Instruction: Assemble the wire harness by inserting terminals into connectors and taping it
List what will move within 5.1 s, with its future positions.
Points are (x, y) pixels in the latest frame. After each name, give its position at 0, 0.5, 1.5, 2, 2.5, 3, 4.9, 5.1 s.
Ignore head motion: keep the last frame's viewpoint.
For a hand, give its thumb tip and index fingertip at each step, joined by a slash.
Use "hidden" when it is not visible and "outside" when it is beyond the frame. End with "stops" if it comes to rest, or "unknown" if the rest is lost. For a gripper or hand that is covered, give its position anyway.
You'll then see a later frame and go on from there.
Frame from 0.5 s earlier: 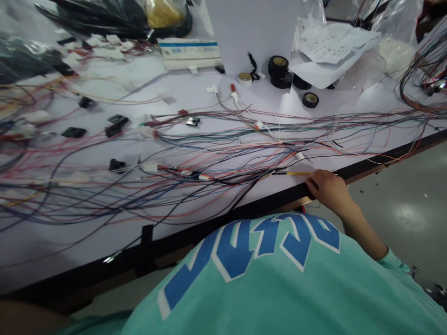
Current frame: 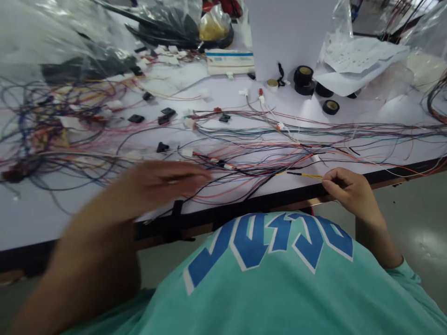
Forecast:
wire harness with black connector: (175, 163) (175, 163) (176, 175) (176, 173) (175, 175) (189, 173) (104, 205) (104, 205)
yellow wire: (313, 176) (289, 194) (269, 210) (270, 208) (269, 209) (205, 212) outside hidden
left hand: (213, 178)/(216, 182) (275, 175)/(267, 189) (260, 184)/(262, 185) (262, 178)/(262, 178) (250, 181)/(256, 176) (141, 183)/(157, 184) unknown
right hand: (324, 182)/(325, 188) (278, 216)/(280, 221) (275, 176)/(268, 164) (266, 176)/(268, 168) (265, 171)/(269, 167) (272, 160)/(275, 160) (63, 153)/outside unknown

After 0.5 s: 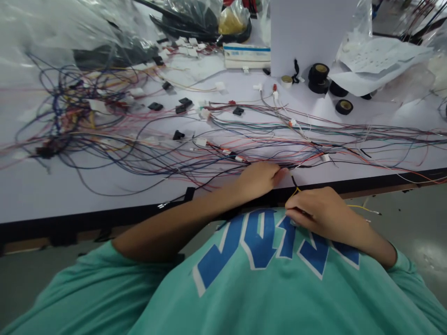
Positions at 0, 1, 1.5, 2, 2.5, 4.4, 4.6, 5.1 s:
wire harness with black connector: (189, 158) (191, 162) (191, 161) (190, 162) (202, 162) (133, 181) (133, 181) (124, 161)
yellow wire: (297, 191) (275, 206) (276, 204) (275, 204) (215, 201) outside hidden (256, 154)
left hand: (285, 171)/(276, 184) (269, 178)/(270, 180) (271, 172)/(271, 173) (260, 174)/(265, 171) (161, 166)/(174, 169) unknown
right hand: (287, 210)/(288, 216) (284, 171)/(278, 159) (276, 171)/(277, 164) (274, 166)/(278, 163) (281, 156)/(284, 157) (106, 127)/(24, 42) unknown

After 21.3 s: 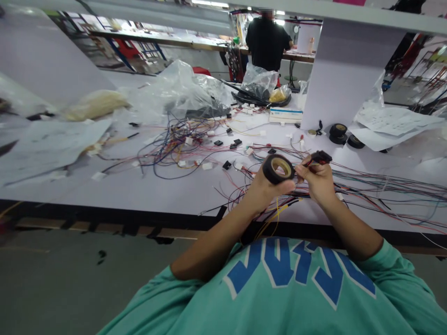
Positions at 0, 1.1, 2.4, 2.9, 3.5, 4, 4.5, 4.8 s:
wire harness with black connector: (307, 165) (306, 157) (301, 153) (312, 151) (310, 166) (312, 158) (308, 172) (310, 156)
yellow wire: (277, 214) (258, 230) (267, 223) (263, 227) (267, 224) (270, 221) (266, 221) (264, 225)
black tape roll: (278, 168) (291, 172) (279, 147) (290, 184) (272, 153) (284, 158) (268, 156) (280, 188)
left hand: (297, 185)/(288, 173) (298, 209)/(293, 178) (283, 161)/(281, 164) (301, 198)/(293, 169) (295, 160)/(282, 153) (289, 175)/(278, 170) (289, 159)/(278, 160) (293, 206)/(286, 176)
right hand: (293, 166)/(300, 171) (288, 156)/(299, 161) (281, 156)/(289, 159) (296, 150)/(303, 157) (289, 161)/(295, 170) (287, 159)/(299, 164) (284, 167)/(289, 177) (287, 157)/(295, 165)

